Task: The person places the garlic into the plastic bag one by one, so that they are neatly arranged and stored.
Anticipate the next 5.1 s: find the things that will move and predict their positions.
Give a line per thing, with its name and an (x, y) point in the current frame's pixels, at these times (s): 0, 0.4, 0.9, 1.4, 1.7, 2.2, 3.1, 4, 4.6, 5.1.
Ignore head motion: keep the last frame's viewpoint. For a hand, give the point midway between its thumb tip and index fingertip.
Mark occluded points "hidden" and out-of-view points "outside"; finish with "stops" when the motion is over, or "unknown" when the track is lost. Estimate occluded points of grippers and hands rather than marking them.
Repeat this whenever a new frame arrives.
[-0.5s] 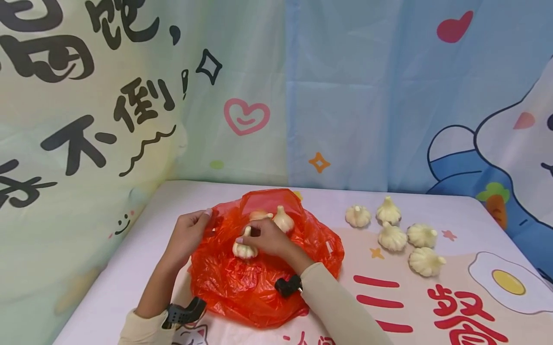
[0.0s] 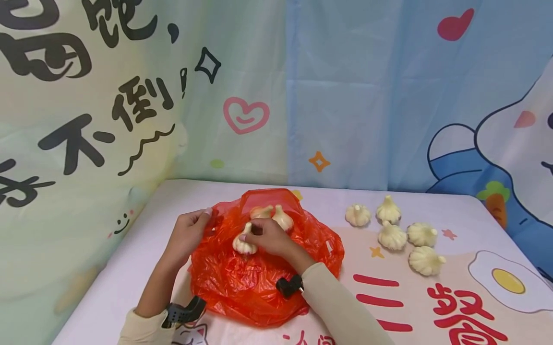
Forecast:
right hand: (250, 233) (253, 227) (257, 222) (261, 221) (265, 222) (277, 239) (316, 257) (369, 255) (424, 243) (436, 239)

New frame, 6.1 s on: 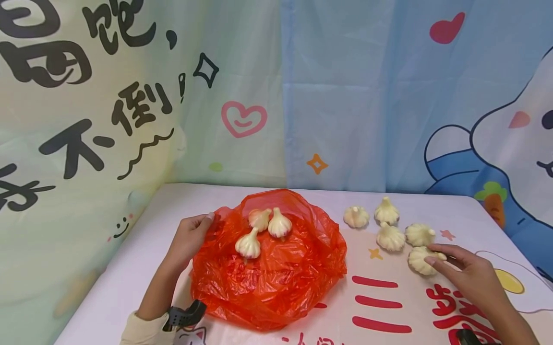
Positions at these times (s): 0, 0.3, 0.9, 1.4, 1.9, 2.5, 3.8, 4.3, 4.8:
white garlic bulb: (423, 261) (423, 260) (424, 260) (430, 254) (422, 251) (405, 241) (371, 229) (349, 227) (324, 221)
right hand: (429, 249) (429, 251) (434, 251) (442, 242) (434, 237) (419, 228) (381, 217) (358, 213) (336, 208)

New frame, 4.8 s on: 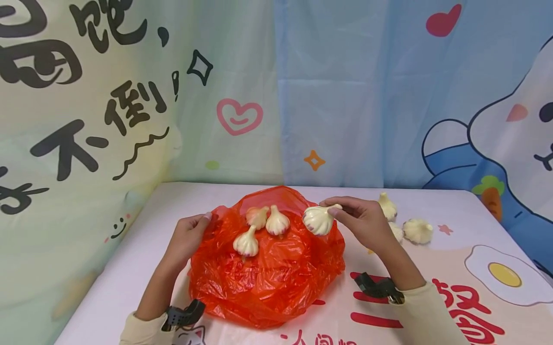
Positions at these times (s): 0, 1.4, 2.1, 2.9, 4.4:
white garlic bulb: (319, 219) (272, 225) (269, 241) (271, 246) (271, 248)
right hand: (333, 205) (281, 210) (275, 227) (277, 232) (302, 213)

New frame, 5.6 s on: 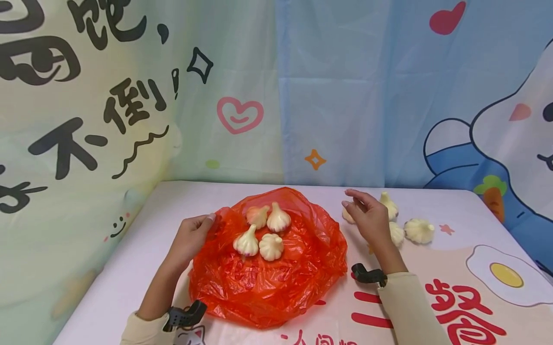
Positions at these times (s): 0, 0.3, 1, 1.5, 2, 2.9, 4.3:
white garlic bulb: (348, 215) (348, 215) (351, 214) (345, 216) (346, 211) (342, 204) (297, 236)
right hand: (350, 195) (351, 196) (357, 200) (357, 198) (361, 192) (361, 184) (307, 216)

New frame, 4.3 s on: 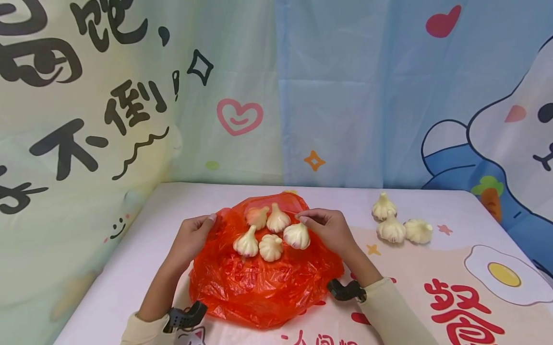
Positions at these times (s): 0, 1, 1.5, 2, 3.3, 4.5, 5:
white garlic bulb: (391, 230) (391, 230) (391, 230) (391, 230) (391, 230) (383, 235) (378, 234)
right hand: (306, 216) (301, 224) (305, 220) (325, 203) (399, 207) (387, 219) (383, 216)

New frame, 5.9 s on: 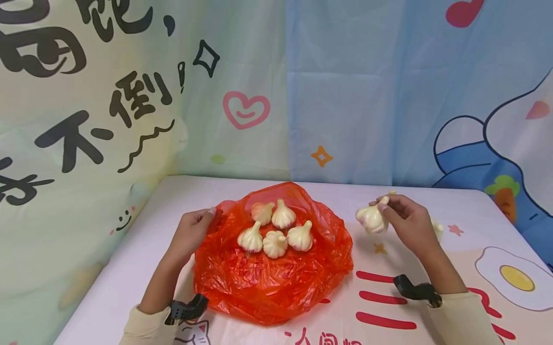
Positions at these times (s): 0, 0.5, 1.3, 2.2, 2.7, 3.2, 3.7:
white garlic bulb: (372, 218) (365, 214) (334, 209) (284, 224) (265, 238) (260, 244) (251, 254)
right hand: (381, 201) (376, 198) (349, 194) (297, 211) (277, 224) (270, 231) (259, 241)

